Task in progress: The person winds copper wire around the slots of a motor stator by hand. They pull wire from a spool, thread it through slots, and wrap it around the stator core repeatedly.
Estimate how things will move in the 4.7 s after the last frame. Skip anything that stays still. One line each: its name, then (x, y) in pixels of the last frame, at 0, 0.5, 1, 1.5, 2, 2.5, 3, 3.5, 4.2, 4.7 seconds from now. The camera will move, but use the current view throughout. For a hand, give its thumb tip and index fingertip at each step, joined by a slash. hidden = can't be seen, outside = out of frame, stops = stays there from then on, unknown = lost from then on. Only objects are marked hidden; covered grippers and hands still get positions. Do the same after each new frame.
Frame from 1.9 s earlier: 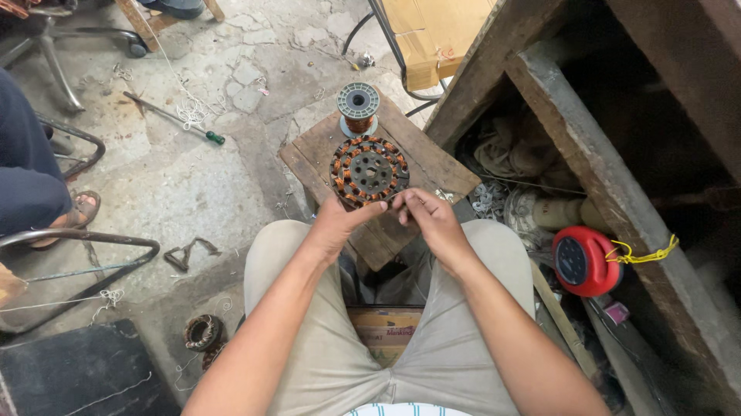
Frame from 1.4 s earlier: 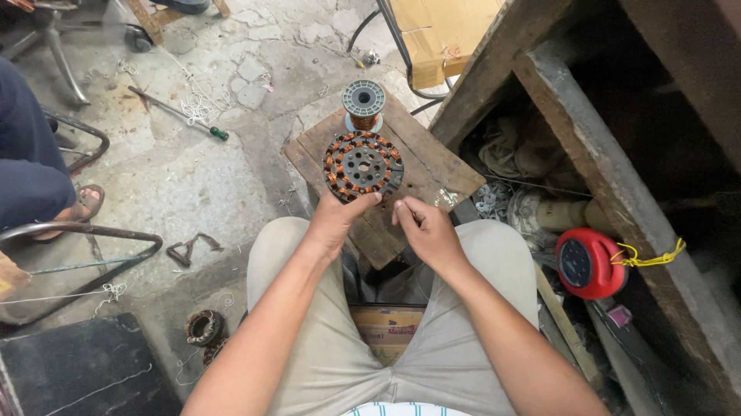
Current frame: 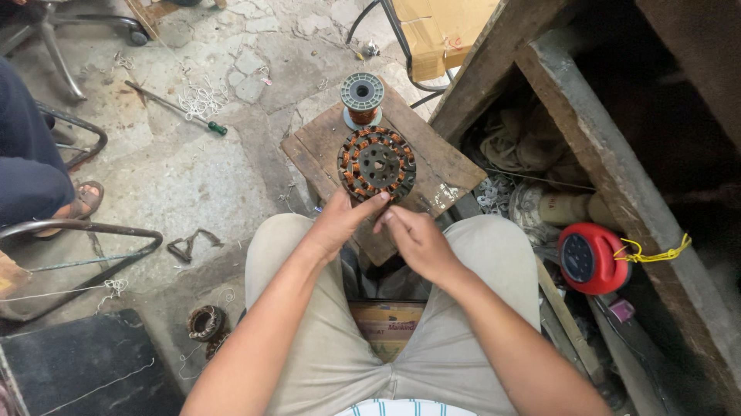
left hand: (385, 198)/(387, 196) (380, 201)/(384, 186) (381, 203)/(380, 186) (380, 202)/(378, 193) (382, 201)/(381, 190) (382, 197)/(382, 185) (372, 195)/(371, 181) (374, 195)/(382, 178) (362, 190)/(374, 178) (358, 187)/(376, 178)
right hand: (387, 216)/(379, 229) (406, 202)/(389, 221) (404, 203)/(397, 224) (397, 205)/(386, 219) (393, 210)/(391, 217) (390, 212)/(387, 217) (385, 210)/(387, 214) (387, 216)/(390, 218) (385, 208)/(382, 213) (382, 213)/(385, 216)

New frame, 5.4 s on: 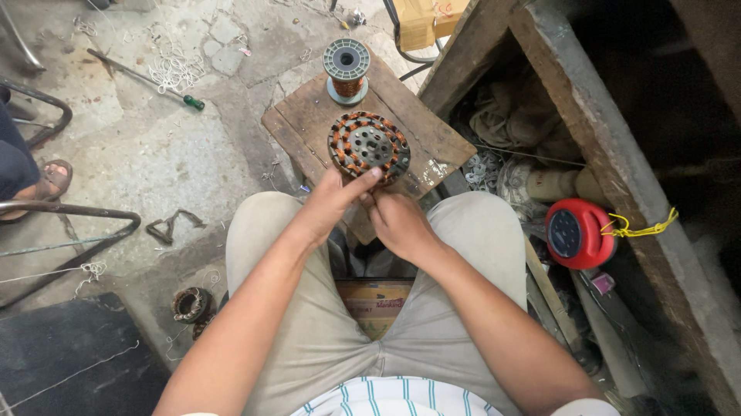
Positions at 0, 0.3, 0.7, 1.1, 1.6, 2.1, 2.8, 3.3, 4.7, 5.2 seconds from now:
copper-wound motor stator: (368, 147) (367, 148) (361, 142) (352, 137) (343, 145) (339, 149) (351, 150) (354, 151) (352, 138) (360, 133)
left hand: (376, 172)/(383, 167) (379, 176)/(379, 174) (374, 172)/(374, 167) (366, 165)/(372, 156) (356, 159)/(362, 155) (351, 156)/(358, 153) (358, 163)/(369, 169) (361, 167)/(372, 168) (362, 175)/(362, 155) (368, 168)/(369, 161)
right hand: (371, 202)/(370, 202) (371, 206)/(369, 209) (373, 200)/(374, 211) (388, 181)/(373, 188) (389, 186)/(377, 190) (378, 197)/(364, 195) (362, 204)/(351, 187) (387, 175)/(371, 181) (381, 184)/(378, 187) (371, 196)/(367, 197)

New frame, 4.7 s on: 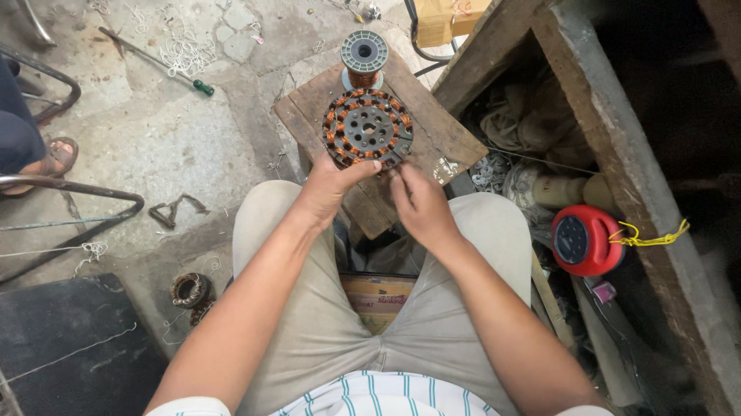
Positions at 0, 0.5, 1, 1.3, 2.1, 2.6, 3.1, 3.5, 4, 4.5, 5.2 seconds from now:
right hand: (394, 177)/(390, 180) (383, 188)/(378, 190) (401, 176)/(388, 181) (413, 168)/(402, 176) (399, 171)/(392, 180) (395, 175)/(388, 178) (380, 197)/(376, 191) (383, 189)/(381, 188) (376, 192)/(379, 189) (388, 184)/(379, 185) (379, 192)/(379, 181)

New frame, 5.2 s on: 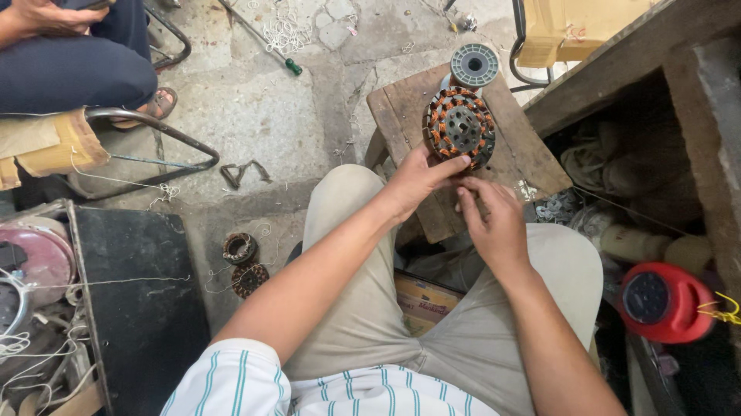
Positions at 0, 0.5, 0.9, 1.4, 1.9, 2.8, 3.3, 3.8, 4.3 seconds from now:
copper-wound motor stator: (459, 129) (454, 120) (461, 122) (459, 122) (461, 122) (465, 130) (457, 127) (467, 129) (457, 112)
left hand: (462, 160)/(463, 146) (454, 148)/(460, 136) (459, 149)/(463, 136) (459, 147)/(464, 135) (461, 154)/(464, 143) (469, 174)/(467, 147) (461, 168)/(459, 145) (469, 166)/(468, 143) (458, 150)/(455, 131)
right hand: (460, 193)/(463, 182) (460, 189)/(465, 171) (466, 184)/(460, 169) (477, 181)/(465, 169) (486, 177)/(472, 169) (483, 177)/(496, 177) (485, 179)/(496, 177) (478, 184)/(486, 182) (456, 189)/(464, 159)

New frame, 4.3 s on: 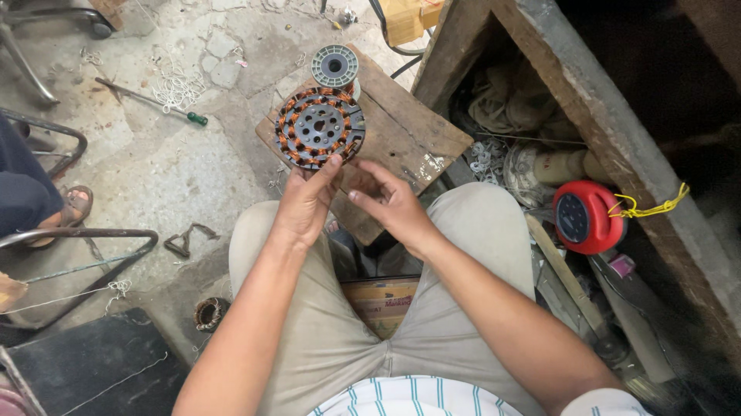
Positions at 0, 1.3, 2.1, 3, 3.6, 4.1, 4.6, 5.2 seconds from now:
copper-wound motor stator: (321, 128) (321, 129) (335, 136) (345, 163) (349, 172) (348, 185) (347, 202) (348, 226)
left hand: (334, 163)/(330, 145) (348, 172)/(340, 152) (347, 171)/(341, 151) (350, 185)/(347, 176) (356, 188)/(356, 197) (363, 206)/(317, 181) (361, 223)/(325, 187) (371, 240)/(379, 219)
right hand: (353, 196)/(353, 165) (355, 186)/(355, 176) (365, 182)/(363, 178) (375, 177)/(384, 170) (380, 177)/(391, 168) (388, 180)/(381, 173) (405, 199)/(386, 168) (374, 252)/(357, 232)

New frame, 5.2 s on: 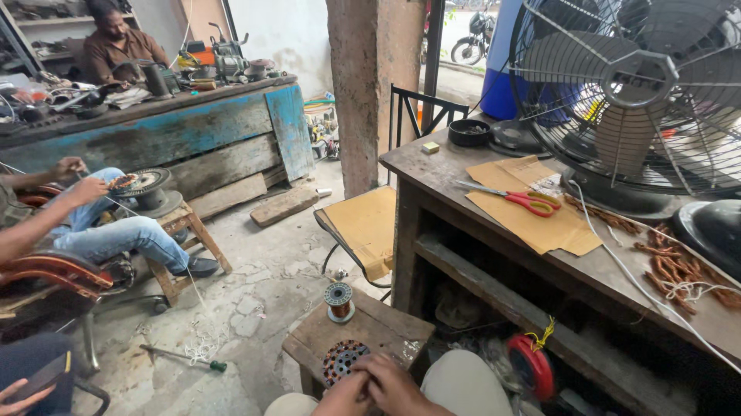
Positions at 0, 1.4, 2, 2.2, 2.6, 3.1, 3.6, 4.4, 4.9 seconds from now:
copper-wound motor stator: (346, 362) (346, 362) (350, 339) (350, 339) (352, 343) (350, 365) stops
spool of copper wire: (339, 302) (339, 302) (339, 302) (339, 292) (301, 296) (338, 315) (331, 351) (346, 343) (354, 348)
left hand: (371, 395)/(375, 375) (378, 390)/(385, 384) (355, 301)/(337, 267) (351, 298)/(337, 265) (319, 294)/(325, 275) (315, 298)/(330, 296) (323, 337)/(319, 328) (334, 337)/(324, 331) (333, 338)/(338, 333)
right hand: (370, 385)/(357, 369) (370, 383)/(363, 366) (363, 338)/(365, 330) (363, 337)/(363, 330) (361, 341)/(360, 331) (355, 348)/(365, 310) (381, 331)/(374, 335) (349, 375)/(367, 330) (387, 338)/(369, 332)

